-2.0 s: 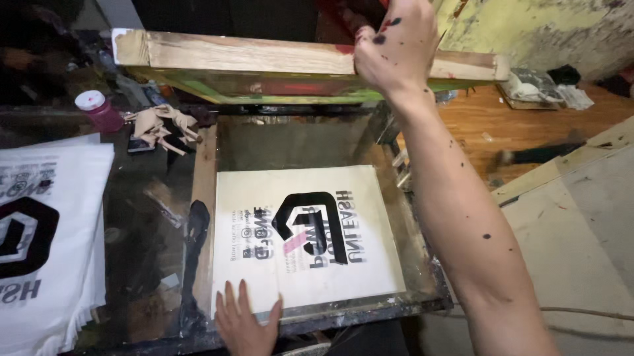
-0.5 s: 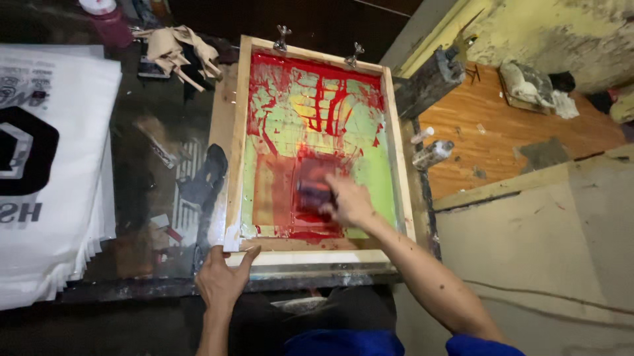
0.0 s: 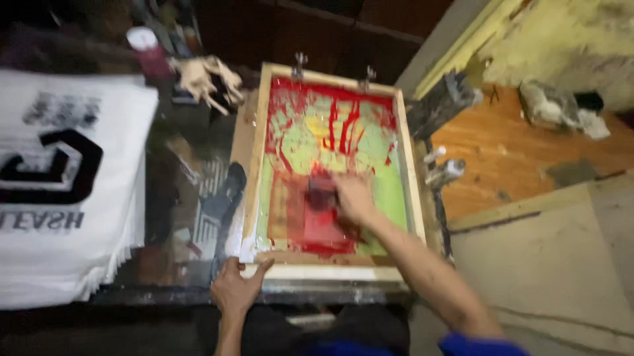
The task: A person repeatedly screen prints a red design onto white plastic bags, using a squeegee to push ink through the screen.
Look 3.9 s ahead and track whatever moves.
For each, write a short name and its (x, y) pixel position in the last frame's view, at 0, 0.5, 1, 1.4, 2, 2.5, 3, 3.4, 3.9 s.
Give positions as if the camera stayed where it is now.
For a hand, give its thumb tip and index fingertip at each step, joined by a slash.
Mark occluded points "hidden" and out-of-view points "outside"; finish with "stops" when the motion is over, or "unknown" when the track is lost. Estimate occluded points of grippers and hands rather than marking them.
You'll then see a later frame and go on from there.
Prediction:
wooden screen printing frame: (332, 173) (364, 136) (398, 96) (400, 89) (395, 66) (400, 58) (408, 54) (412, 55) (400, 55)
red ink-stained squeegee: (323, 192) (420, 159) (469, 41) (465, 19) outside outside outside outside hidden
white plastic bag with logo: hidden (428, 268) (325, 238) (38, 301) (38, 301) (38, 301) hidden hidden hidden
white plastic bag with logo: (59, 178) (59, 178) (59, 178) (59, 178) (59, 178) (52, 177) (45, 177) (265, 237) (345, 214)
left hand: (271, 269)/(244, 274) (292, 194)/(272, 189) (242, 204)/(240, 214) (25, 160)/outside (259, 257)/(245, 244) (243, 254)/(236, 244) (151, 257)/(151, 260) (303, 241)/(300, 214) (301, 254)/(278, 222)
right hand: (342, 200)/(329, 175) (432, 169)/(435, 159) (477, 90)/(491, 44) (475, 76)/(493, 27) (484, 44)/outside (484, 21)/outside (483, 16)/outside (497, 36)/outside (486, 40)/(499, 44)

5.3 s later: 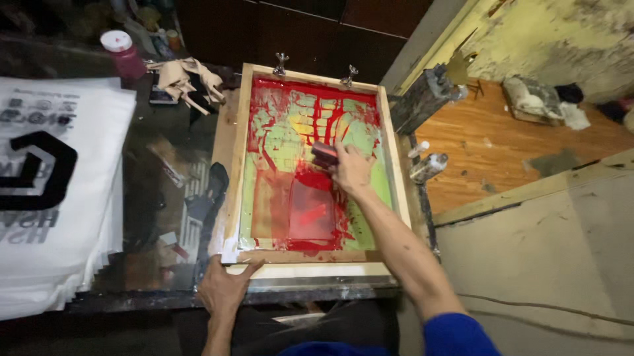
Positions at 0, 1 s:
red ink-stained squeegee: (328, 156) (309, 171)
right hand: (336, 176)/(334, 153) (320, 188)/(320, 165)

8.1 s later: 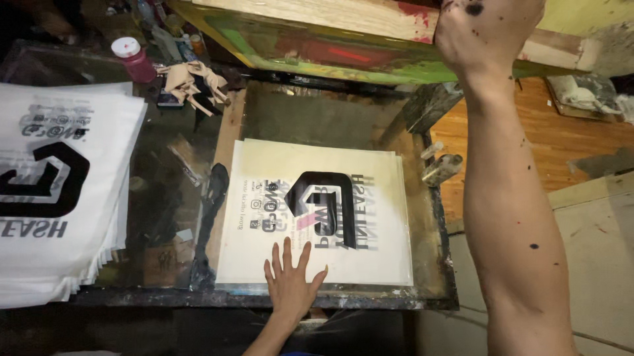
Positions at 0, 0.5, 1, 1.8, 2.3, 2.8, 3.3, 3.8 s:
wooden screen printing frame: (362, 42) (366, 46) (371, 51) (317, 170) (313, 161) (321, 162) (343, 106) (376, 78)
red ink-stained squeegee: hidden hidden hidden (311, 176) (305, 231) (319, 232) (394, 76) (411, 0)
white plastic bag with logo: (315, 215) (312, 215) (313, 213) hidden hidden hidden (325, 216) (281, 221)
left hand: (326, 275)/(309, 248) (329, 276)/(312, 248) (331, 277)/(312, 247) (250, 268)/(226, 270) (252, 271)/(224, 270) (250, 260)/(222, 273) (274, 211)/(244, 193) (208, 221)/(209, 229)

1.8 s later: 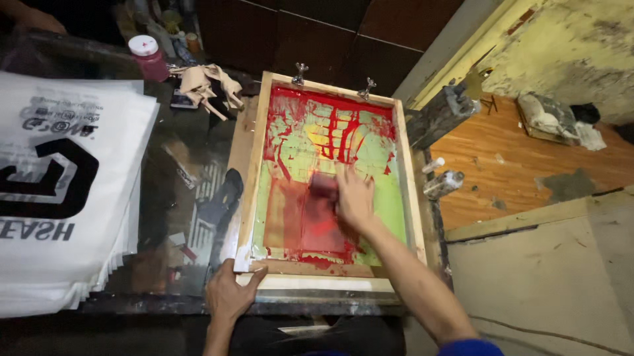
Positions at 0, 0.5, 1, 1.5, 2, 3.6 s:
wooden screen printing frame: (332, 180) (328, 171) (336, 173) (364, 122) (396, 98) (388, 77)
red ink-stained squeegee: (327, 186) (319, 238) (335, 241) (442, 106) (465, 43) (470, 5)
white plastic bag with logo: hidden hidden hidden (353, 226) (302, 229) outside
white plastic bag with logo: (59, 188) (59, 188) (59, 188) (59, 188) (59, 188) (38, 189)
left hand: (264, 275)/(239, 275) (265, 277)/(236, 276) (269, 267)/(240, 279) (295, 219)/(264, 199) (223, 226)/(224, 234) (108, 266)/(65, 254)
right hand: (335, 204)/(339, 184) (342, 247)/(330, 226) (349, 260)/(348, 237) (440, 152)/(461, 111) (474, 100)/(487, 52) (477, 61)/(501, 13)

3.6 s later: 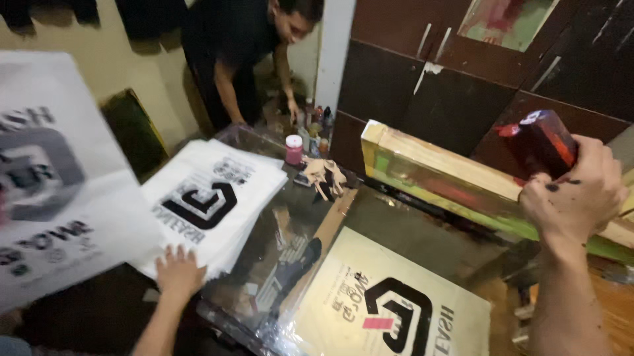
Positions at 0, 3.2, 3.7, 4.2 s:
wooden screen printing frame: (475, 193) (490, 173) hidden hidden
white plastic bag with logo: (203, 203) (395, 314) (395, 307) (396, 308)
left hand: (209, 270)/(192, 250) outside/(389, 338) outside/(367, 337) outside/(366, 334)
right hand: (547, 187)/(568, 152) (588, 153)/(602, 166) unknown

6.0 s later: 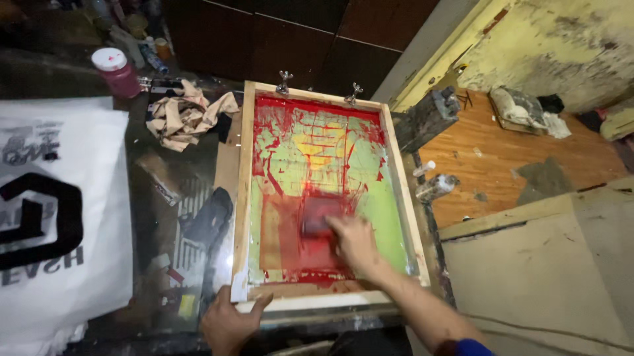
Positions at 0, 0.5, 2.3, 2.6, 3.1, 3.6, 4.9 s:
wooden screen printing frame: (325, 193) (319, 191) (397, 107) (391, 99) (385, 82) (380, 69) (408, 74)
red ink-stained squeegee: (319, 223) (320, 250) (472, 64) (475, 47) (473, 20) outside (511, 33)
white plastic bag with logo: hidden hidden (252, 226) (130, 258) (130, 258) (130, 258) hidden
white plastic bag with logo: (50, 218) (50, 218) (50, 218) (50, 218) (50, 218) (89, 231) (319, 232)
left hand: (270, 302)/(235, 300) (270, 301)/(233, 300) (194, 255)/(201, 232) (51, 194)/(1, 169) outside/(3, 249) (230, 265)/(221, 263) (307, 239)/(289, 210)
right hand: (348, 239)/(325, 225) (338, 264)/(326, 253) (478, 115)/(501, 53) (482, 102)/(501, 40) unknown

